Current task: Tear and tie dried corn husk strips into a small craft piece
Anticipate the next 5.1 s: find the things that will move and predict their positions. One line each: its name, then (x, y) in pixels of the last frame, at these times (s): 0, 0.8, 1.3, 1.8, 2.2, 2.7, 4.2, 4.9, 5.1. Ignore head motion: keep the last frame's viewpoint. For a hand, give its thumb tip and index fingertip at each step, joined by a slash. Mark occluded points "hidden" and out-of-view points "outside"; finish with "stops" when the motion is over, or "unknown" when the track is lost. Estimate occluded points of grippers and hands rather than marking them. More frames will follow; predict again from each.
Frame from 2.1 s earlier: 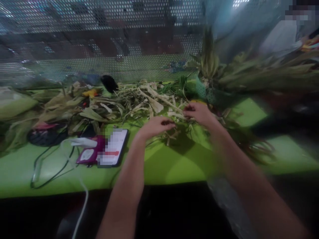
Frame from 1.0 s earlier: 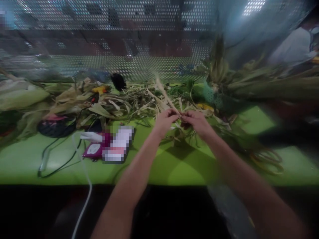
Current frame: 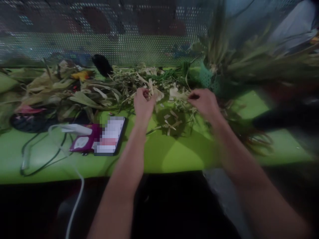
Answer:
pale dried corn husk strip: (170, 90) (180, 91) (188, 98) (184, 96) (174, 98) (176, 100) (180, 98) (165, 86) (163, 84)
right hand: (185, 100)/(187, 100) (193, 88)/(196, 86) (190, 90)/(192, 91) (193, 90)/(197, 91) (204, 84)/(208, 82) (179, 101)/(180, 102) (188, 97)/(190, 97) (180, 103)/(178, 102) (177, 104)/(176, 103)

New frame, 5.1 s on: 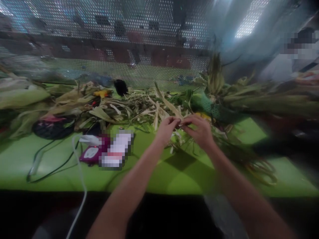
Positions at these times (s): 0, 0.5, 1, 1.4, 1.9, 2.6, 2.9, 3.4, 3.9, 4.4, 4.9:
pale dried corn husk strip: (171, 108) (179, 111) (177, 113) (174, 112) (180, 111) (178, 110) (178, 111) (184, 110) (178, 110) (179, 112) (177, 114)
left hand: (180, 120)/(179, 122) (182, 120)/(180, 125) (182, 120)/(182, 125) (180, 122)/(178, 124) (183, 123)/(181, 125) (181, 124)/(180, 125) (182, 125)/(180, 125) (184, 124)/(182, 126) (180, 121)/(178, 123) (181, 122)/(178, 125) (184, 126)/(184, 127)
right hand: (182, 125)/(182, 124) (181, 124)/(184, 124) (183, 123)/(188, 123) (182, 125)/(182, 122) (184, 124)/(185, 124) (184, 124)/(184, 123) (184, 123)/(184, 123) (186, 122)/(187, 123) (185, 118)/(186, 116) (184, 124)/(184, 122) (187, 124)/(188, 125)

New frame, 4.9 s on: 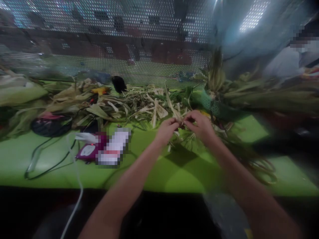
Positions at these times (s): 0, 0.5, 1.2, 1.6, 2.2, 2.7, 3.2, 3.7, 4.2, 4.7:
pale dried corn husk strip: (175, 112) (176, 111) (182, 110) (186, 111) (177, 110) (181, 109) (177, 110) (179, 110) (183, 112) (177, 111)

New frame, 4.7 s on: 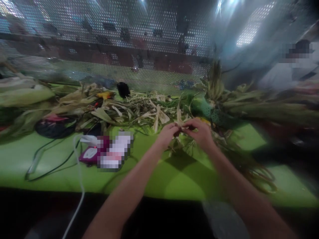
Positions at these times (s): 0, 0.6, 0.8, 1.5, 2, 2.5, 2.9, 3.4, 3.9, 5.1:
pale dried corn husk strip: (179, 117) (184, 119) (181, 119) (184, 121) (188, 121) (188, 122) (185, 119) (185, 119) (187, 122) (185, 126)
yellow-handled scissors: (255, 174) (255, 174) (255, 174) (255, 174) (255, 174) (255, 174) (255, 174) (253, 171) hidden (200, 147)
left hand: (180, 128)/(179, 132) (185, 130)/(183, 130) (182, 128)/(181, 130) (185, 129)/(184, 131) (184, 125)/(182, 126) (182, 125)/(180, 126) (182, 122)/(178, 123) (183, 124)/(180, 124) (185, 124)/(183, 126) (190, 127)/(186, 130)
right hand: (184, 128)/(183, 126) (186, 127)/(188, 126) (184, 127)/(184, 126) (186, 127)/(187, 127) (185, 126)/(188, 128) (194, 120)/(193, 122) (243, 157)/(237, 154) (257, 176)/(250, 162) unknown

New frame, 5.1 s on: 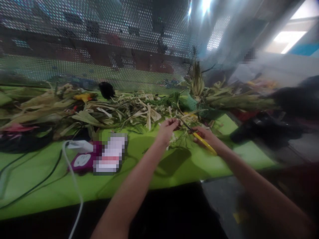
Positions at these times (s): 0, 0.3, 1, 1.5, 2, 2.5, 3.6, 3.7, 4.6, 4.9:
pale dried corn husk strip: (178, 120) (181, 123) (180, 123) (176, 118) (184, 116) (184, 116) (179, 116) stops
small tied corn husk craft piece: (172, 141) (172, 141) (172, 141) (172, 141) (170, 136) (172, 134) (177, 130) (177, 129) (176, 132) (175, 132)
yellow-handled scissors: (195, 134) (199, 135) (219, 141) (230, 146) stops
left hand: (183, 120)/(179, 123) (182, 120)/(179, 123) (179, 120)/(176, 122) (176, 118)/(174, 118) (168, 142)/(169, 137) (166, 139)/(166, 135) (181, 125)/(177, 122) (181, 125)/(178, 123) (180, 123)/(177, 123) (178, 122)/(176, 123)
right hand: (191, 139)/(189, 133) (195, 138)/(194, 132) (220, 140)/(217, 133) (177, 119)/(176, 119) (186, 117)/(186, 117) (186, 118)/(186, 118) (180, 122)/(181, 124) (180, 122)/(182, 124) (181, 123)/(181, 125) (180, 122)/(183, 121)

